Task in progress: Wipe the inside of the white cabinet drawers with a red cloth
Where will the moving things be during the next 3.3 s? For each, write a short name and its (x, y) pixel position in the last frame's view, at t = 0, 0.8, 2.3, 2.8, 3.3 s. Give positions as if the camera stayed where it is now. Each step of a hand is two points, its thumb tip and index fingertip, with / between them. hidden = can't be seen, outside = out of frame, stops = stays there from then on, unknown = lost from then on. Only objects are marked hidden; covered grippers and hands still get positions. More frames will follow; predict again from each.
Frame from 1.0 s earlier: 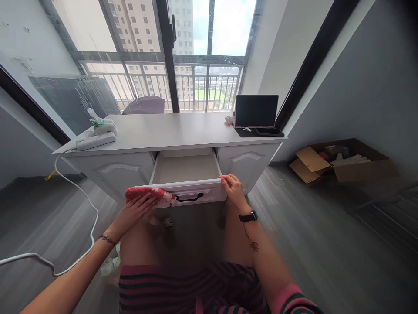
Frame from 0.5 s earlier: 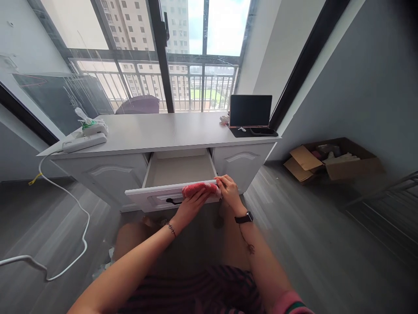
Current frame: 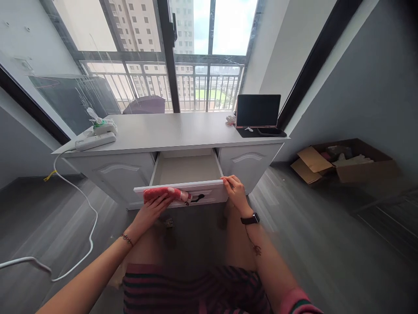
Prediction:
red cloth: (163, 194) (179, 205) (186, 209) (187, 203) (178, 201)
white drawer with black handle: (187, 181) (184, 174) (186, 160) stops
left hand: (156, 208)/(174, 201) (179, 216)/(175, 200) (186, 208)/(184, 205) (185, 202)/(183, 199) (177, 200)/(174, 199)
right hand: (225, 179)/(220, 180) (190, 190)/(187, 188) unknown

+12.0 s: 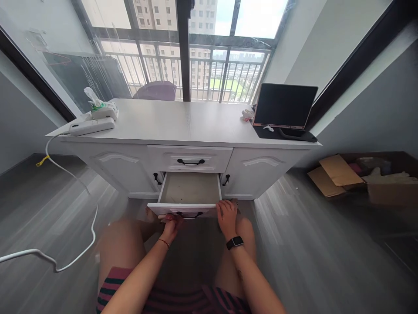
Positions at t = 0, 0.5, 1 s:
red cloth: (168, 218) (169, 215) (172, 199)
white drawer with black handle: (189, 199) (189, 198) (189, 186)
left hand: (180, 222)/(173, 219) (168, 218)/(164, 211) (170, 206)/(168, 200)
right hand: (217, 206)/(215, 205) (192, 219)/(189, 215) (191, 196)/(191, 196)

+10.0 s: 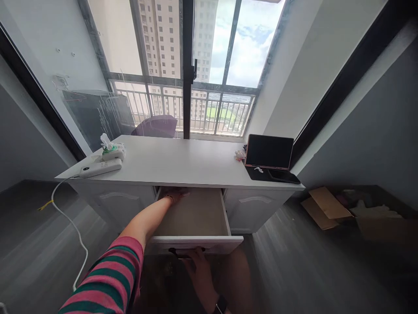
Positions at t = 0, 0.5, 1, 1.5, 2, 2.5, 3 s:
red cloth: (178, 193) (176, 225) (163, 224) (147, 253) (198, 245) (178, 251) (160, 256)
white drawer with black handle: (193, 230) (190, 229) (189, 238) (188, 239) (187, 234) stops
left hand: (184, 195)/(184, 189) (165, 234)/(170, 234) (149, 229)/(163, 225) (161, 263)/(150, 244) (201, 257)/(208, 243) unknown
right hand: (186, 260)/(181, 256) (186, 261)/(183, 258) (223, 259)/(219, 248) (238, 248)/(232, 240) (240, 244)/(232, 239) (240, 243)/(232, 240) (227, 241)/(230, 241)

